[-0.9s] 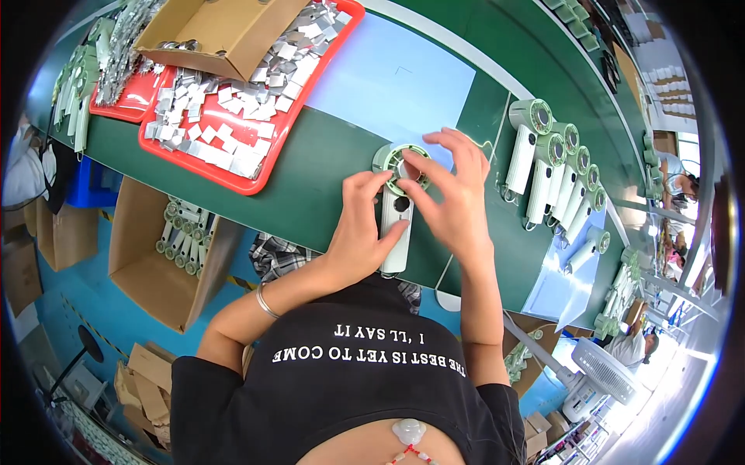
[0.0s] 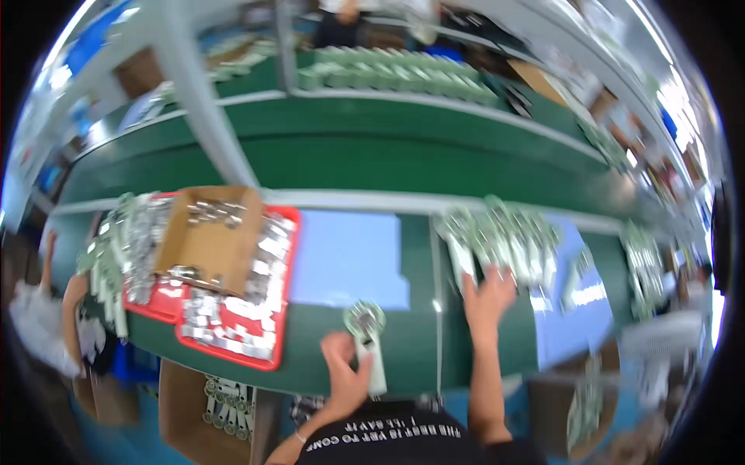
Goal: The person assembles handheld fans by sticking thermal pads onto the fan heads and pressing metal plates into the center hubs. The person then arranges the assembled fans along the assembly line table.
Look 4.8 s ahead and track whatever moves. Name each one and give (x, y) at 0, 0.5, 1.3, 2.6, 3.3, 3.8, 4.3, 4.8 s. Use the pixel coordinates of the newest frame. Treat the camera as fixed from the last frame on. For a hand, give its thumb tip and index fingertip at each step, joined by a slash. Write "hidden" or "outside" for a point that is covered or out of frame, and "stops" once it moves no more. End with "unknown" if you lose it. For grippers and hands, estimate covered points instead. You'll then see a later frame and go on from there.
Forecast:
white and green handheld fan: (369, 341) (363, 332) (123, 423) (85, 266) stops
pair of white and green handheld fans: (468, 246) (459, 231) (429, 260) (401, 264) (79, 283) (95, 271) stops
left hand: (366, 355)/(341, 333) (392, 351)/(361, 331) (171, 433)/(149, 422) (109, 301)/(98, 298) outside outside outside outside
right hand: (464, 276)/(489, 266) (444, 256)/(469, 242) (417, 286)/(446, 270) (407, 319)/(427, 281) (92, 306)/(98, 286) (105, 291)/(107, 265) (100, 292)/(106, 265) (105, 283)/(110, 261)

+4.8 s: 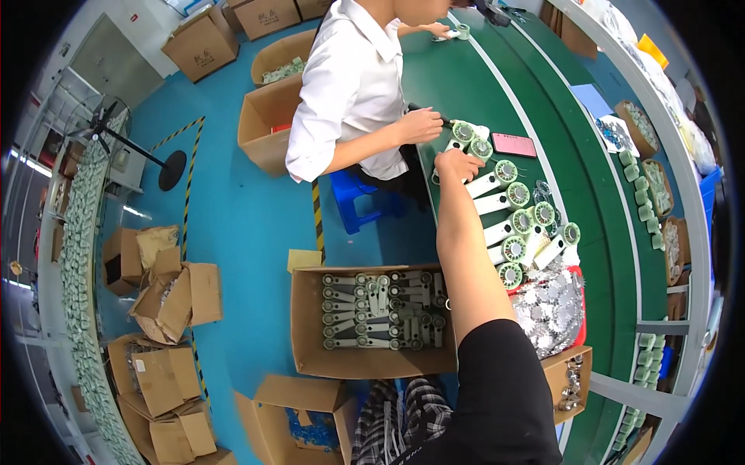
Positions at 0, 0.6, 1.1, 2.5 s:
pair of white and green handheld fans: (466, 146) (484, 156) (484, 156) hidden
left hand: (264, 445)/(257, 442) (212, 320)/(210, 310) (468, 333)/(469, 318) outside
right hand: (446, 154)/(476, 160) (429, 334)/(446, 317) outside outside

